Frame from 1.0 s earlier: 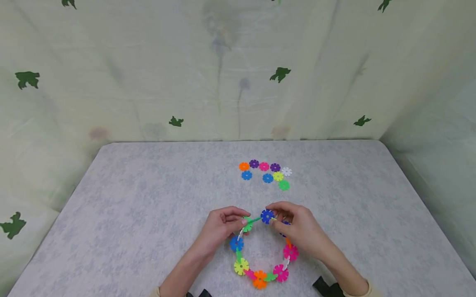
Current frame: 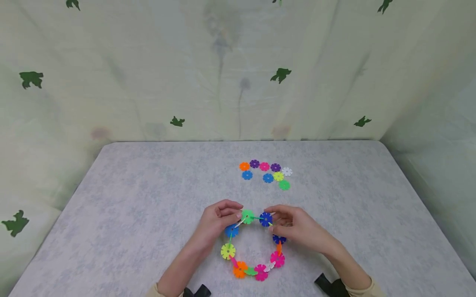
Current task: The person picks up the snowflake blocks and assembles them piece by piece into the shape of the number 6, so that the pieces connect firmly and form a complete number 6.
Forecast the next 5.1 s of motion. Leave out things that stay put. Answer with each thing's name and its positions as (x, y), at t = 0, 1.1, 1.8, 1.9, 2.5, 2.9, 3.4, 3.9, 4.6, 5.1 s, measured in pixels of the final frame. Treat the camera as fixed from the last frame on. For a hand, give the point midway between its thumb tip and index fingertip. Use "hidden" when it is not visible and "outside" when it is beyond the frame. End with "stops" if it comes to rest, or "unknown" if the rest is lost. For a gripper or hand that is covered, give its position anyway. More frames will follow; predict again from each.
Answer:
multicolored snowflake block ring assembly: (254, 245) (257, 245) (256, 245) (257, 245) (259, 247) (258, 250) (255, 251) (253, 253) stops
green snowflake block: (284, 185) (284, 185) (284, 195) (282, 199) (266, 210) (259, 217) (256, 219) stops
left hand: (236, 211) (240, 216) (240, 216) (240, 216) (245, 218) (245, 219) (242, 219) stops
right hand: (259, 220) (280, 183) (277, 196) (275, 199) (261, 207) (256, 213) (253, 215) (254, 219) stops

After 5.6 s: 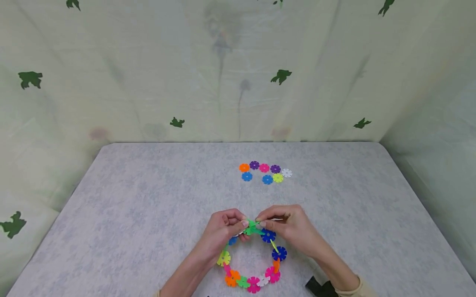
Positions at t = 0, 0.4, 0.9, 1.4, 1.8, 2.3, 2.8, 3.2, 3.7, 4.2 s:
multicolored snowflake block ring assembly: (251, 256) (253, 252) (252, 251) (253, 252) (254, 250) (255, 246) (257, 248) (255, 249) (252, 249) (251, 249)
white snowflake block: (287, 172) (287, 172) (287, 172) (287, 175) (286, 184) (276, 205) (266, 212) (263, 213) (262, 211) (260, 210)
right hand: (251, 221) (257, 212) (280, 173) (278, 175) (278, 183) (270, 200) (261, 207) (257, 208) (263, 199) (272, 179)

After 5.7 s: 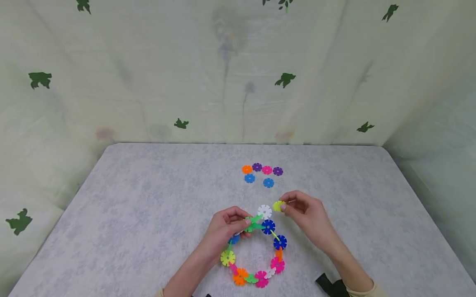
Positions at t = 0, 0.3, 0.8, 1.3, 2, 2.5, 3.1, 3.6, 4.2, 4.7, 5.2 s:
multicolored snowflake block ring assembly: (254, 251) (254, 250) (253, 253) (253, 255) (253, 262) stops
green snowflake block: (257, 219) (256, 219) (253, 222) (252, 224) (252, 230) (250, 228) (250, 228) (249, 228) (247, 228) (248, 231) (248, 233)
white snowflake block: (265, 212) (264, 212) (260, 215) (259, 217) (260, 222) (257, 220) (256, 219) (255, 220) (253, 220) (255, 223) (255, 224)
yellow snowflake block: (279, 205) (274, 207) (269, 210) (268, 209) (267, 216) (265, 212) (264, 212) (262, 211) (260, 212) (262, 214) (262, 216)
purple snowflake block: (277, 171) (277, 171) (277, 171) (277, 171) (277, 171) (277, 171) (277, 171) (281, 173) (281, 189) (275, 207) (272, 208)
right hand: (273, 204) (271, 205) (263, 209) (264, 208) (262, 214) (262, 206) (272, 168) (272, 174) (273, 189) (267, 203) (263, 204)

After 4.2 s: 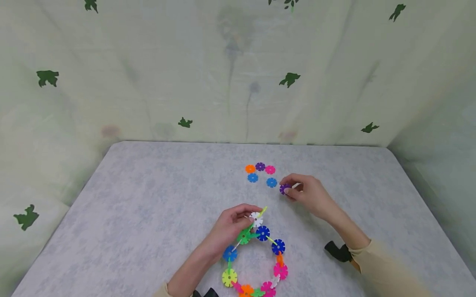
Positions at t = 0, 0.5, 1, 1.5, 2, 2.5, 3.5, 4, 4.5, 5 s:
green snowflake block: (250, 228) (251, 230) (251, 232) (252, 232) (250, 233) (249, 232) (243, 236) (242, 236) (243, 240) (242, 243)
white snowflake block: (256, 219) (257, 222) (258, 223) (260, 224) (258, 225) (257, 224) (248, 226) (246, 228) (247, 230) (246, 234)
yellow snowflake block: (263, 211) (265, 214) (265, 216) (266, 219) (264, 220) (263, 217) (254, 216) (252, 218) (252, 220) (251, 223)
purple snowflake block: (285, 189) (279, 206) (275, 207) (275, 211) (273, 212) (272, 210) (258, 207) (257, 207) (257, 210) (256, 212)
light blue snowflake block: (271, 182) (271, 182) (271, 182) (271, 182) (271, 182) (271, 182) (275, 190) (271, 202) (267, 208) (265, 210)
right hand: (276, 189) (270, 202) (266, 204) (266, 207) (264, 208) (272, 195) (269, 188) (266, 201) (262, 207) (260, 211)

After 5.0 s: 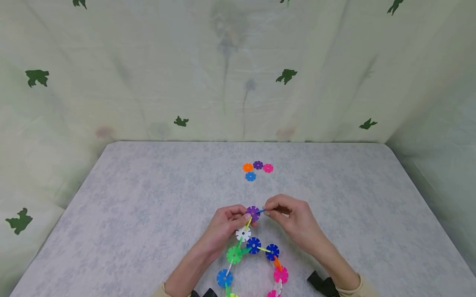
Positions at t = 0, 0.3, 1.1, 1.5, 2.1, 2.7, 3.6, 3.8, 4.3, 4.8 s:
yellow snowflake block: (248, 224) (249, 221) (248, 223) (248, 223) (247, 224) (247, 224) (246, 225) (246, 226) (245, 226) (239, 228)
purple snowflake block: (253, 214) (252, 212) (252, 214) (251, 214) (251, 215) (251, 215) (250, 216) (250, 217) (249, 218) (244, 219)
light blue snowflake block: (263, 210) (263, 208) (262, 210) (261, 209) (261, 210) (261, 211) (260, 211) (260, 214) (258, 214) (251, 213)
pink snowflake block: (268, 167) (268, 167) (268, 168) (272, 178) (275, 184) (279, 188) (272, 209) (270, 211) (267, 211) (258, 208)
right hand: (257, 211) (258, 206) (262, 169) (265, 175) (266, 181) (271, 188) (266, 206) (264, 207) (261, 207) (260, 185)

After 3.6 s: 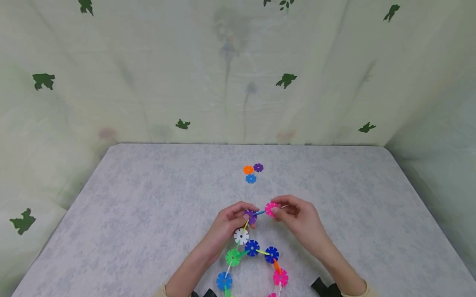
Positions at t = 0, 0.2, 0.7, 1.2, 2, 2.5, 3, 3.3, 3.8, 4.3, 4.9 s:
green snowflake block: (237, 247) (238, 248) (236, 249) (233, 251) (232, 252) (233, 251) (235, 255) (230, 258) (230, 261) stops
white snowflake block: (241, 236) (241, 238) (240, 238) (235, 240) (234, 240) (234, 239) (235, 244) (230, 246) (230, 249) stops
yellow snowflake block: (246, 226) (247, 227) (245, 227) (239, 229) (238, 229) (238, 228) (236, 232) (232, 235) (232, 237) stops
purple snowflake block: (250, 217) (250, 218) (249, 219) (244, 220) (242, 220) (241, 219) (238, 222) (236, 225) stops
light blue snowflake block: (260, 212) (260, 214) (258, 216) (251, 215) (248, 213) (246, 211) (244, 215) (242, 219) stops
pink snowflake block: (272, 210) (270, 212) (267, 212) (258, 209) (256, 208) (253, 205) (251, 207) (249, 211) stops
purple snowflake block: (258, 167) (258, 167) (258, 167) (258, 167) (261, 168) (269, 174) (271, 195) (269, 210) (260, 213) stops
right hand: (265, 207) (264, 209) (261, 208) (260, 187) (250, 171) (260, 175) (264, 195) (263, 210) (254, 218) (254, 218) (261, 196)

